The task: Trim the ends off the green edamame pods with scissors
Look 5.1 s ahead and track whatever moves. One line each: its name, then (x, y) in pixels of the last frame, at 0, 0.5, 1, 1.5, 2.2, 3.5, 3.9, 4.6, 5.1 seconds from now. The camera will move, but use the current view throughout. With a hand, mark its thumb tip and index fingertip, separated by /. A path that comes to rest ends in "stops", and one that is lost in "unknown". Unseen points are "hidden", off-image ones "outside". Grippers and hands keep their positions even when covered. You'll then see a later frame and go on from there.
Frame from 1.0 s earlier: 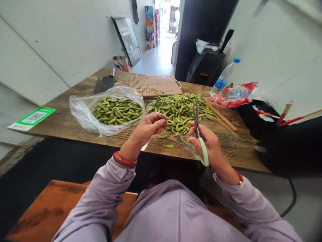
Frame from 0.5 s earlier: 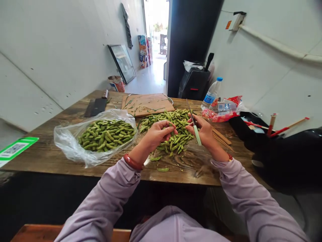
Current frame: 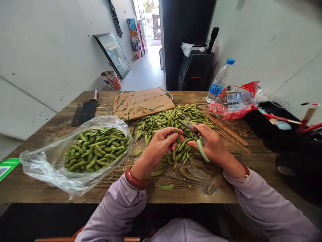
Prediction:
scissors with mint green handles: (196, 134) (196, 130) (189, 139) (187, 140) (186, 141) (189, 137) (189, 137) (190, 137) (191, 133)
green edamame pod: (178, 133) (175, 135) (172, 137) (173, 139) (172, 139) (174, 134) (175, 135) (175, 134) (173, 130)
left hand: (182, 135)/(184, 135) (183, 138)/(177, 140) (182, 136)/(182, 136) (185, 140)/(185, 142) (182, 140)/(182, 143) (179, 134)/(175, 132) (180, 135)/(175, 134) (180, 134)/(176, 133) (173, 129)/(169, 131)
right hand: (187, 143)/(189, 126) (189, 140)/(191, 124) (184, 149)/(183, 134) (182, 152)/(182, 136) (184, 149)/(182, 137) (183, 150)/(185, 134) (183, 150)/(185, 134) (185, 147)/(185, 134) (186, 144)/(187, 133)

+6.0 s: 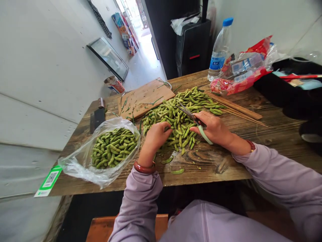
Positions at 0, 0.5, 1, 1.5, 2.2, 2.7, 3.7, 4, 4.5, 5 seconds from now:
scissors with mint green handles: (194, 120) (190, 123) (191, 122) (192, 121) (192, 122) (191, 121) (194, 123) (192, 122) (193, 124) (192, 127)
green edamame pod: (168, 128) (170, 125) (173, 121) (154, 128) hidden hidden hidden hidden hidden hidden
green edamame pod: hidden hidden hidden hidden (160, 122) (164, 122) (181, 130) (180, 130) (171, 123) (181, 130)
left hand: (171, 130)/(171, 131) (181, 125)/(178, 124) (180, 123)/(177, 123) (158, 115)/(154, 120) (164, 124)/(164, 123) (174, 122)/(171, 122) (190, 132)/(191, 132) (189, 131)/(190, 131) (181, 121)/(181, 125) (193, 134)/(190, 134)
right hand: (190, 128)/(189, 118) (188, 134)/(186, 122) (189, 132)/(188, 122) (189, 131)/(188, 120) (190, 132)/(188, 121) (189, 132)/(187, 121) (192, 129)/(187, 122) stops

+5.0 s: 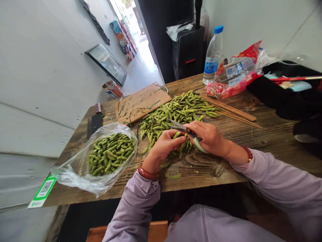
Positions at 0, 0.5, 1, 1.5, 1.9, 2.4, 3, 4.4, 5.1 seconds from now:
green edamame pod: (177, 134) (168, 129) (170, 132) (169, 131) (167, 126) (166, 127) (166, 126) hidden hidden
left hand: (189, 138)/(186, 138) (178, 129)/(176, 128) (181, 130)/(181, 129) (179, 131)/(180, 128) (172, 126)/(167, 125) (175, 127)/(168, 127) (173, 127)/(168, 127) (168, 126)/(168, 127) (175, 129)/(174, 129)
right hand: (191, 135)/(182, 128) (185, 138)/(183, 125) (185, 142)/(182, 130) (186, 140)/(182, 131) (185, 138)/(184, 125) (184, 141)/(182, 127) (185, 140)/(183, 130) stops

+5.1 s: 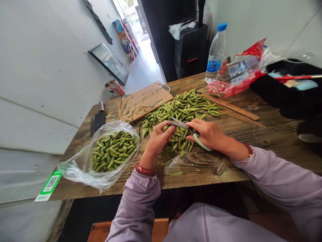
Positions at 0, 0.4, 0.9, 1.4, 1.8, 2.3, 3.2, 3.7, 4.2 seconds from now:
green edamame pod: (167, 128) (168, 128) (170, 130) (171, 129) (169, 128) (164, 124) (158, 129) hidden hidden
left hand: (177, 127)/(176, 127) (180, 129)/(179, 127) (183, 130)/(182, 128) (184, 129)/(183, 127) (180, 128)/(176, 128) (172, 123)/(167, 123) (161, 119)/(158, 122) (165, 122)/(162, 124) (163, 134)/(163, 134)

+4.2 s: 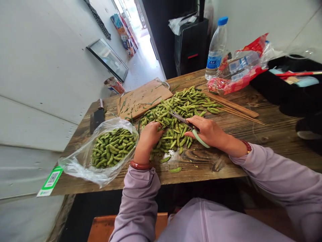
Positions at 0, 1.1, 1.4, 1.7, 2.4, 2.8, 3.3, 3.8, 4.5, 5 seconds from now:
scissors with mint green handles: (188, 123) (187, 124) (186, 126) (186, 126) (186, 128) (186, 129) (187, 123) (187, 124) (187, 124) (192, 116)
green edamame pod: (161, 127) (162, 124) (165, 125) (166, 126) (166, 127) (166, 127) (168, 130) (167, 126) (172, 133) (158, 127)
left hand: (162, 131)/(162, 131) (173, 123)/(170, 123) (177, 125)/(174, 124) (180, 126)/(179, 126) (178, 127)/(177, 129) (178, 128)/(177, 130) (173, 122)/(169, 123) (179, 124)/(175, 126) (177, 123)/(173, 126) (157, 112)/(154, 120)
right hand: (185, 134)/(184, 124) (185, 135)/(184, 125) (186, 138)/(183, 126) (185, 137)/(184, 127) (187, 137)/(184, 129) (187, 138)/(185, 130) (186, 135)/(185, 124) (185, 136)/(183, 124) (186, 135)/(185, 126) (189, 125)/(190, 116)

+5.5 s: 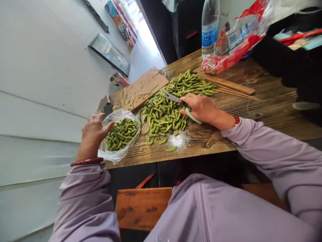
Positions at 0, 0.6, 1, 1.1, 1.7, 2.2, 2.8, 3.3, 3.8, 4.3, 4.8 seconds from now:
scissors with mint green handles: (182, 102) (180, 102) (183, 98) (183, 98) (180, 105) (179, 107) (179, 108) (179, 109) (181, 105) (180, 106) (176, 112)
green edamame pod: hidden (166, 119) (165, 109) (163, 105) (163, 109) (166, 110) (164, 111) (163, 111) (160, 112) (173, 111) (169, 114)
left hand: (112, 120)/(107, 118) (170, 123)/(168, 123) (173, 108)/(170, 109) (170, 105)/(167, 107) (163, 105)/(162, 104) (170, 107)/(173, 109) (173, 109)/(174, 109) (171, 109)/(173, 110) (162, 104)/(162, 109) (167, 105)/(169, 109) (174, 111)/(176, 114)
right hand: (181, 111)/(180, 103) (180, 111)/(180, 102) (181, 108)/(180, 99) (181, 108)/(180, 99) (179, 117)/(176, 105) (179, 118)/(175, 107) (179, 120)/(176, 109) (179, 119)/(176, 110) (178, 114)/(177, 106) (178, 112)/(175, 108) (180, 117)/(173, 113)

